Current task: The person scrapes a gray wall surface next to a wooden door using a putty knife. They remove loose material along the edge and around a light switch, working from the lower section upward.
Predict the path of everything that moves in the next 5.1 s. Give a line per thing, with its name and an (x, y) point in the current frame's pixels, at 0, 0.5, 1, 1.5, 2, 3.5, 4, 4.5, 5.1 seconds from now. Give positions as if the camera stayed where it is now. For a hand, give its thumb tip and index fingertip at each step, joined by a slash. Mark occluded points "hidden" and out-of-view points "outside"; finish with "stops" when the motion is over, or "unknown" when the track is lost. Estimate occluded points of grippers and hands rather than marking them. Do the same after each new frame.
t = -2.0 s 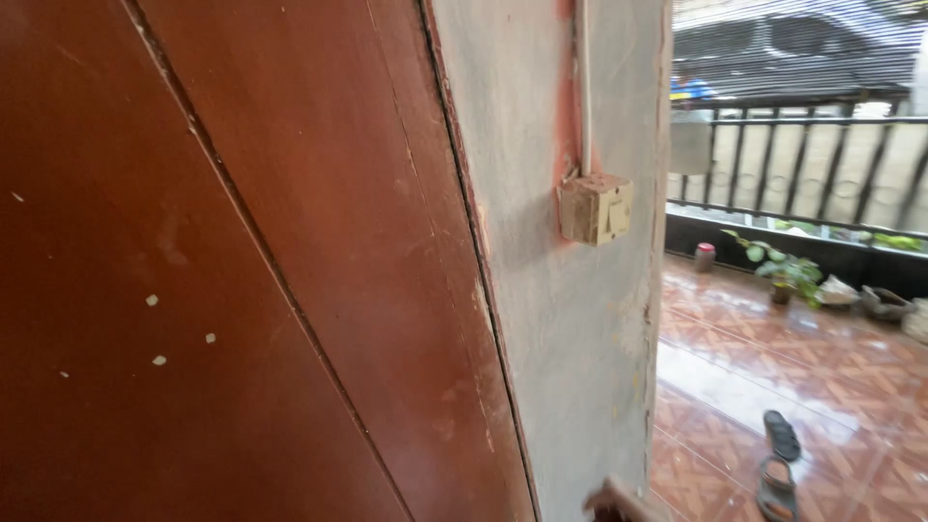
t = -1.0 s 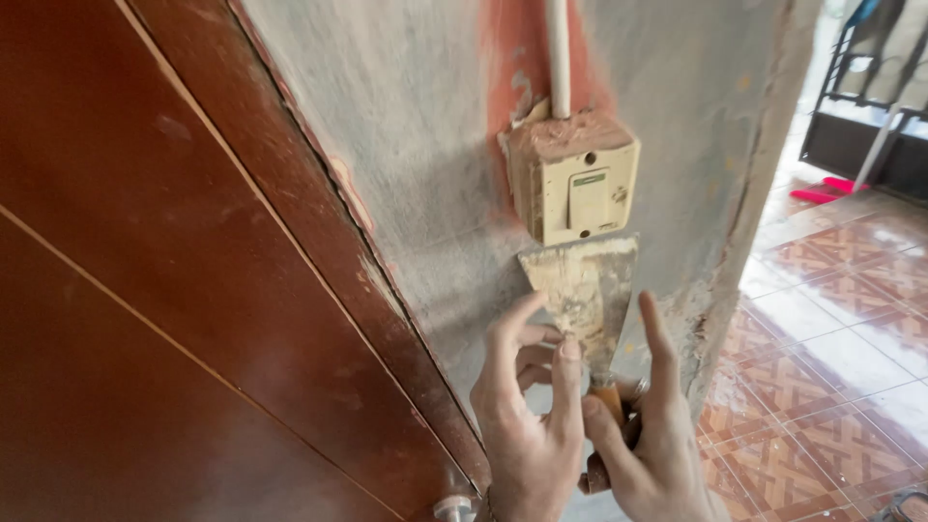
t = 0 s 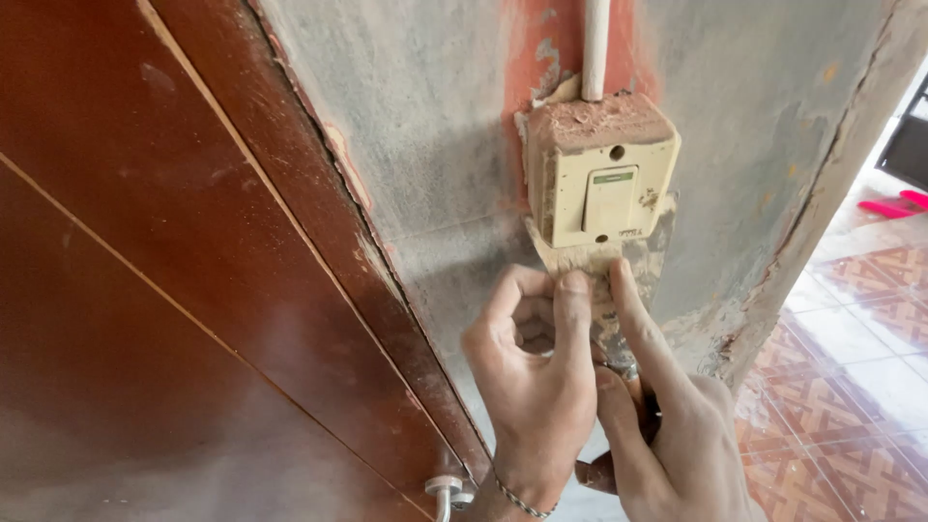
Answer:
putty knife with worn metal blade: (606, 316) (594, 333) (585, 341) (587, 331) (577, 356) (679, 281) (670, 260) (666, 273) (649, 270)
left hand: (581, 282)/(585, 308) (565, 289)/(569, 316) (556, 298)/(559, 327) (558, 295)/(561, 326) (552, 319)/(552, 344) (669, 286)/(637, 253) (660, 276)/(632, 245) (645, 284)/(627, 251) (647, 291)/(619, 252)
right hand: (619, 388)/(632, 283) (604, 395)/(618, 294) (598, 407)/(614, 282) (594, 406)/(616, 288) (584, 417)/(604, 309) unknown

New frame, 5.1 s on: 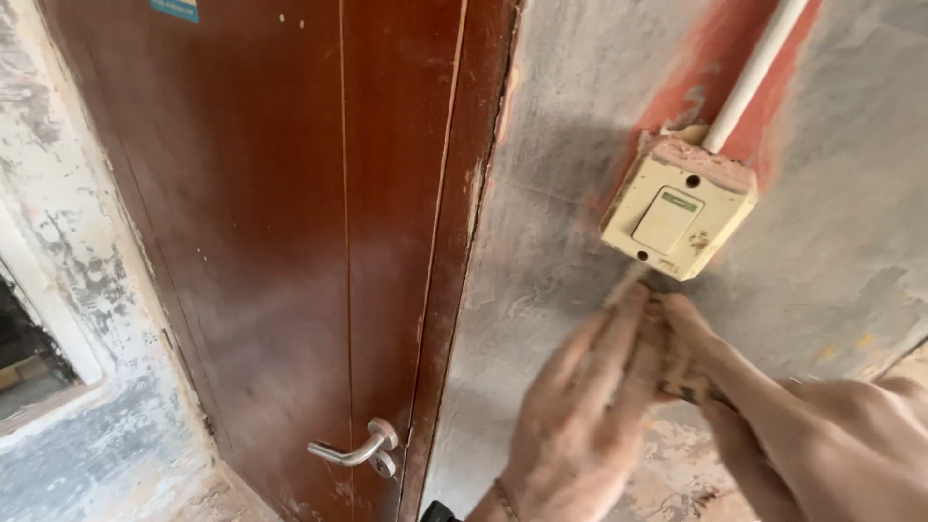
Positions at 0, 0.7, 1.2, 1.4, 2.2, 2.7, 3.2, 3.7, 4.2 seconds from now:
putty knife with worn metal blade: (683, 371) (687, 372) (679, 364) (691, 374) (700, 373) (677, 364) (653, 348) (671, 354) (665, 339)
left hand: (665, 384)/(653, 321) (666, 387)/(655, 322) (671, 390)/(650, 312) (674, 394)/(652, 331) (658, 391)/(649, 328) (639, 383)/(637, 321) (649, 373)/(630, 302) (650, 369)/(637, 305) (638, 360)/(641, 295)
right hand: (712, 405)/(680, 320) (732, 398)/(697, 313) (723, 399)/(694, 312) (721, 393)/(688, 311) (732, 404)/(707, 322) (703, 395)/(684, 311) (687, 381)/(665, 288) (694, 379)/(664, 294) (689, 385)/(674, 283)

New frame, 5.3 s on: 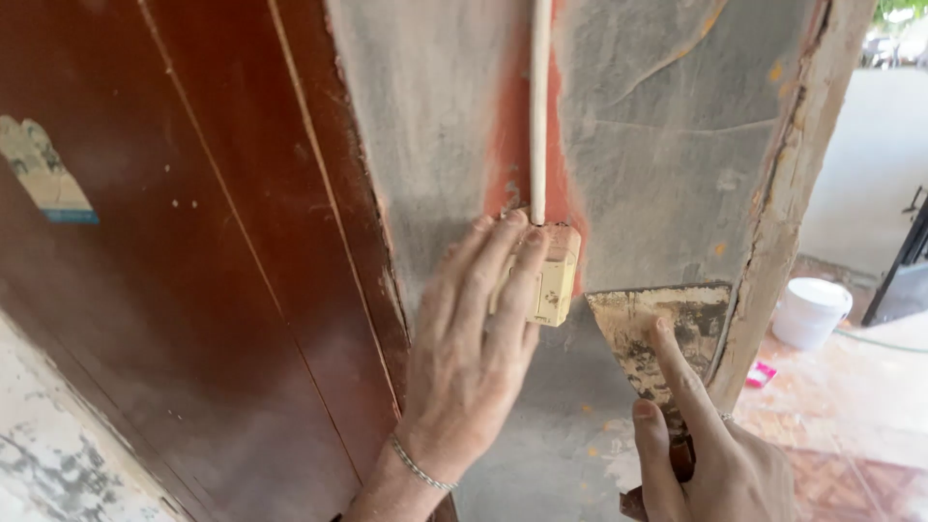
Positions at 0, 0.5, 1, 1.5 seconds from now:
putty knife with worn metal blade: (663, 371) (644, 369) stops
left hand: (535, 309)/(530, 237) (535, 298)/(538, 216) (544, 297)/(545, 214) (549, 297)/(546, 216)
right hand: (649, 409)/(667, 337) (619, 407)/(618, 341) (614, 404)/(612, 339) (615, 401)/(616, 332)

